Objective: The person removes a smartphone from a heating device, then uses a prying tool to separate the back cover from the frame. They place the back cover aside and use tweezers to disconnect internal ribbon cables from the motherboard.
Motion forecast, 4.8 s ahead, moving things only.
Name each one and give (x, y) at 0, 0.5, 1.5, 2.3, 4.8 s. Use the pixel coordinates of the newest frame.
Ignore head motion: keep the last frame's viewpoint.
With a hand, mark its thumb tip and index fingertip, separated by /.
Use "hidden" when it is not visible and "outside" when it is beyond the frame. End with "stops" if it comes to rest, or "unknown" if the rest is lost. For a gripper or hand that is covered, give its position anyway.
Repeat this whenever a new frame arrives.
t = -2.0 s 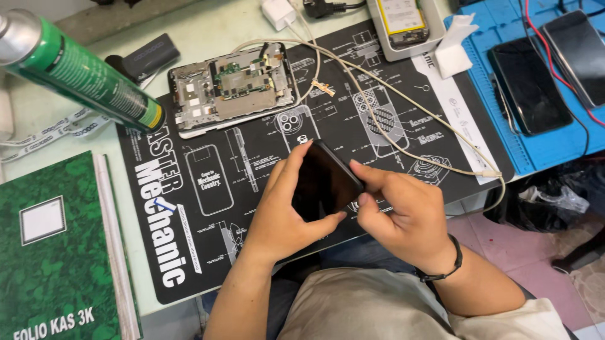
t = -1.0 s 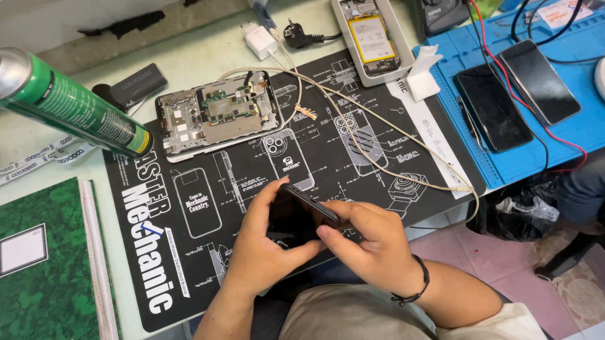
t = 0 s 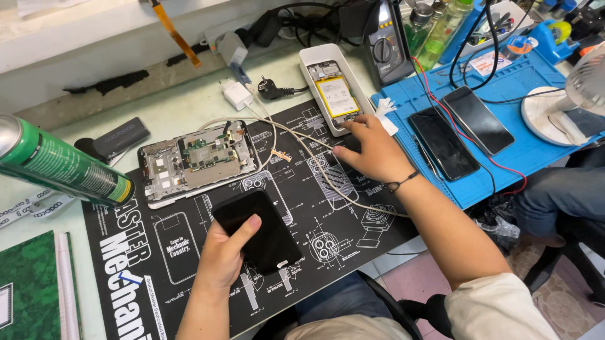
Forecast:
black smartphone: (258, 231) (266, 234) (259, 243) (301, 282) hidden
left hand: (254, 221)/(255, 204) (263, 228)/(266, 216) (257, 240)/(257, 226) (302, 303)/(307, 275) unknown
right hand: (335, 152)/(344, 126) (477, 72)/(476, 75) (393, 151)/(389, 137) (342, 230)/(336, 220) outside

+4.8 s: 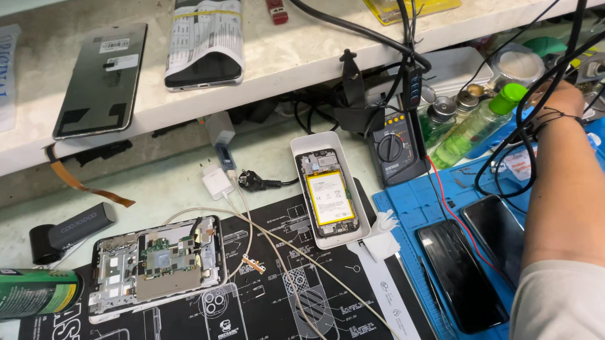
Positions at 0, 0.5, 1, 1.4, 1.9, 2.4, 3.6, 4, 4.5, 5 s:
green and white metal prying tool: hidden hidden hidden (400, 334) outside outside outside outside outside outside
right hand: (526, 87)/(536, 79) (593, 49)/(590, 39) unknown

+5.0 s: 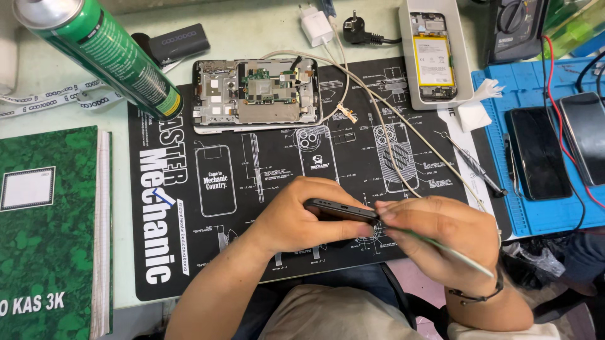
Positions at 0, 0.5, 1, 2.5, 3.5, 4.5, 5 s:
green and white metal prying tool: (440, 247) (457, 226) (446, 244) (399, 306) (414, 230) outside (591, 338)
left hand: (362, 235)/(365, 215) (365, 239)/(368, 217) (364, 239)/(367, 213) (361, 233)/(357, 213) (369, 253)/(355, 224) unknown
right hand: (386, 227)/(393, 214) (397, 229)/(401, 213) (391, 228)/(396, 215) (359, 249)/(340, 228) (362, 244)/(360, 224) (527, 336)/(531, 332) (592, 339)/(586, 338)

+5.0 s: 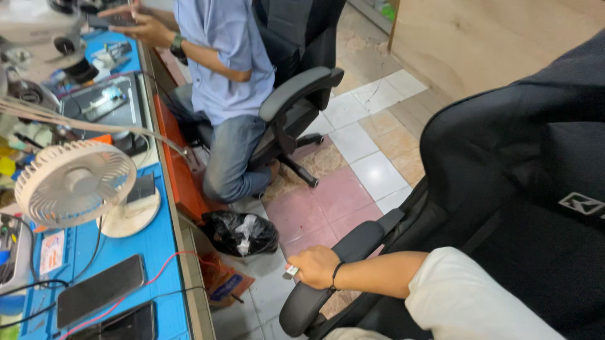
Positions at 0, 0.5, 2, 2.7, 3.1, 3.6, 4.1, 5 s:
green and white metal prying tool: (291, 271) (279, 284) outside outside outside outside outside outside
right hand: (291, 273)/(293, 271) (271, 284)/(278, 283) outside outside outside outside outside outside

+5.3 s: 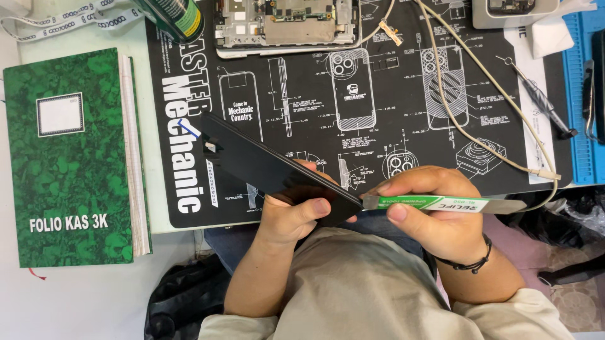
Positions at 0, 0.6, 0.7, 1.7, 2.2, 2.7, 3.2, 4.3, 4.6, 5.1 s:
black smartphone: (279, 172) (280, 169) (279, 166) (283, 166) (287, 159) (294, 156) (295, 156) (310, 155) (310, 154) (304, 156)
green and white metal prying tool: (441, 203) (438, 230) (432, 212) (443, 198) (420, 222) (419, 212) (412, 221) (432, 181) (431, 153) (411, 162)
left hand: (325, 205)/(315, 162) (324, 199)/(314, 158) (322, 191)/(312, 152) (326, 187)/(322, 155) (333, 178)/(329, 151) (337, 174)/(337, 154) (344, 176)/(340, 149) (319, 159)/(313, 132) (318, 161)/(313, 134) (324, 165)/(317, 133)
right hand: (392, 208)/(390, 192) (382, 205)/(386, 190) (381, 198)/(387, 181) (390, 190)/(397, 171) (382, 175)/(390, 163) (379, 181)/(381, 167) (379, 182)/(377, 168) (384, 180)/(385, 168) (398, 161)/(395, 149) (368, 169)/(367, 153)

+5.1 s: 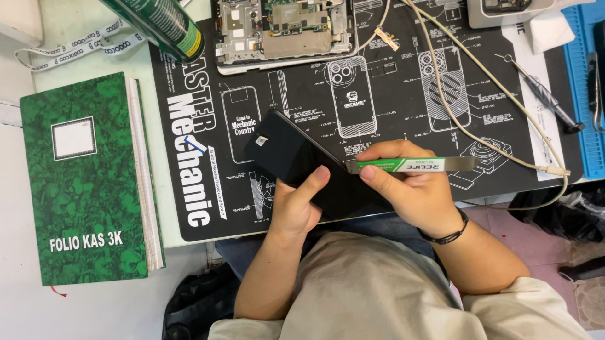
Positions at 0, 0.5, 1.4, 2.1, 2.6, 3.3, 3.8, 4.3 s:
black smartphone: (304, 164) (306, 167) (308, 156) (330, 132) (334, 140) (338, 149) (335, 160) (336, 160)
green and white metal prying tool: (409, 165) (394, 209) (448, 128) (454, 122) stops
left hand: (325, 172)/(316, 141) (333, 179)/(323, 146) (327, 162)/(318, 135) (353, 196)/(336, 131) (353, 226)/(330, 137) (351, 229)/(334, 146) (306, 162)/(293, 121) (298, 151)/(293, 130)
right hand: (366, 174)/(365, 158) (350, 176)/(354, 169) (445, 159)/(458, 135) (347, 197)/(343, 139) (354, 205)/(341, 148) (353, 213)/(341, 152) (352, 221)/(358, 153) (353, 218)/(367, 149)

